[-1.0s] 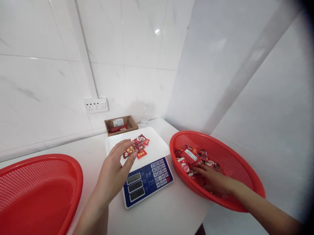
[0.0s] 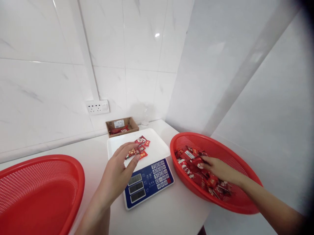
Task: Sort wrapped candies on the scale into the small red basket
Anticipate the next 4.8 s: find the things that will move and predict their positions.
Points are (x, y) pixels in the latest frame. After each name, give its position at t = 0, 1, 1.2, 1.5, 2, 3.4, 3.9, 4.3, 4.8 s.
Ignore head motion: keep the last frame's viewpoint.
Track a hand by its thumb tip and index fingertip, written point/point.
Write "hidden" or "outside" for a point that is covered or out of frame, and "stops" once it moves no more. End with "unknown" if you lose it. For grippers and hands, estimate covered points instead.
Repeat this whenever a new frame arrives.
maroon candy packet with white characters: (197, 163) (153, 153) (156, 156) (156, 160) (155, 160) (149, 156) stops
red candy packet with round white logo: hidden (164, 166) (165, 171) hidden hidden (157, 179) (158, 194) (159, 205) (160, 218)
left hand: (138, 154)/(139, 145) (140, 152)/(141, 162) (145, 154)/(145, 165) (151, 157)/(152, 167) (149, 157)/(150, 166) (154, 173)/(154, 176) (138, 167)/(137, 152) (144, 163)/(143, 156) (157, 150)/(151, 140)
right hand: (199, 162)/(200, 166) (168, 157)/(163, 161) (162, 160)/(159, 161) (153, 162)/(149, 161) (154, 163)/(152, 170) (155, 181)/(149, 179) unknown

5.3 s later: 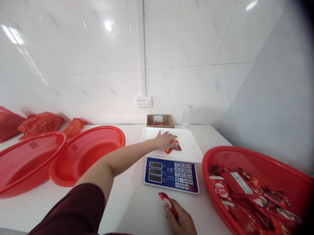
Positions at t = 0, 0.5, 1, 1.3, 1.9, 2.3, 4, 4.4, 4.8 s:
dark red candy packet with gold lettering: (153, 139) (153, 140) (153, 140) (131, 133) hidden hidden (90, 159) stops
bunch of small red and orange candies: (173, 144) (170, 142) (166, 141) (166, 141) (166, 141) (168, 140) (165, 130) (136, 127) (112, 147)
left hand: (178, 144)/(178, 138) (173, 146)/(172, 136) (152, 143)/(157, 135) (131, 136)/(134, 128) (145, 150)/(150, 147) (161, 148)/(166, 145) (168, 129)/(165, 132) (139, 124)/(137, 129) (118, 138)/(117, 141)

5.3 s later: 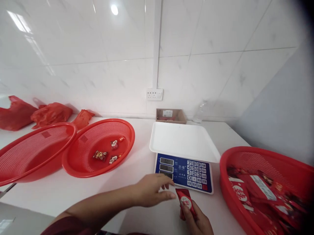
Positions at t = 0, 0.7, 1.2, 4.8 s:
red candy packet with round white logo: (185, 202) (185, 213) (191, 174) (178, 134)
left hand: (176, 198)/(176, 188) (186, 217)/(187, 228) (174, 181)/(178, 200) (179, 196)/(184, 197)
right hand: (182, 203)/(180, 212) (188, 200)/(192, 219) (198, 168)/(194, 179) unknown

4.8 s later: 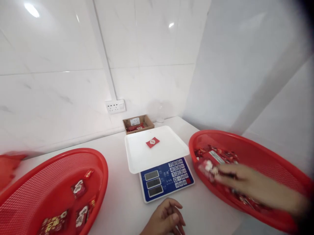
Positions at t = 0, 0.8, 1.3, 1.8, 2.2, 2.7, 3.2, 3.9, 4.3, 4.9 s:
maroon candy packet with white characters: hidden (175, 208) (175, 211) (175, 207) (163, 154) (159, 147) (161, 146) (164, 148) stops
small dark red candy packet: hidden hidden (189, 234) (190, 229) (174, 177) (165, 151) (152, 149) stops
left hand: (178, 217)/(181, 210) (169, 200)/(170, 204) (167, 198)/(168, 213) (163, 195)/(166, 211) (161, 195)/(172, 210) (168, 200)/(176, 214) (167, 199)/(176, 213) stops

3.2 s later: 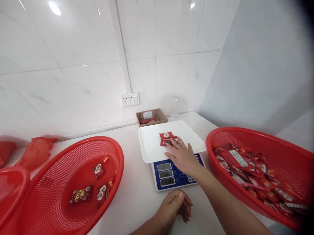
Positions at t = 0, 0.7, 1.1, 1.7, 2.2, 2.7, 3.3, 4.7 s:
long pink and white candy packet: (238, 176) (238, 176) (238, 176) (238, 176) (238, 161) (250, 153) (206, 207) (197, 207)
white candy packet with red spots: hidden hidden hidden hidden hidden hidden (208, 225) outside
left hand: (181, 190)/(189, 204) (182, 191)/(189, 203) (183, 189)/(189, 202) (183, 190)/(189, 202) (184, 190)/(189, 202) (185, 190)/(190, 203) (191, 206)/(195, 196) (203, 218)/(199, 224)
right hand: (167, 151)/(166, 143) (183, 149)/(180, 137) (250, 189)/(230, 175) unknown

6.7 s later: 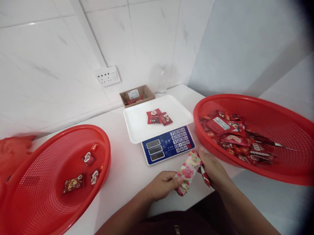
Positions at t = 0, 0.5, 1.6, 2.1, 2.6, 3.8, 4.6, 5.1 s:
long pink and white candy packet: (187, 172) (184, 166) (145, 128) stops
white candy packet with red spots: (206, 178) (203, 193) (179, 166) (176, 173) (172, 169) (175, 175) (177, 171) (177, 168)
left hand: (183, 178)/(187, 190) (183, 175)/(183, 185) (182, 181)/(182, 175) (172, 166)/(172, 176) (168, 163)/(171, 173) (175, 167)/(173, 177) (175, 165)/(172, 169) (178, 169)/(177, 169)
right hand: (197, 147)/(197, 163) (179, 167)/(180, 174) (173, 141)/(168, 141) (175, 166)/(182, 174) unknown

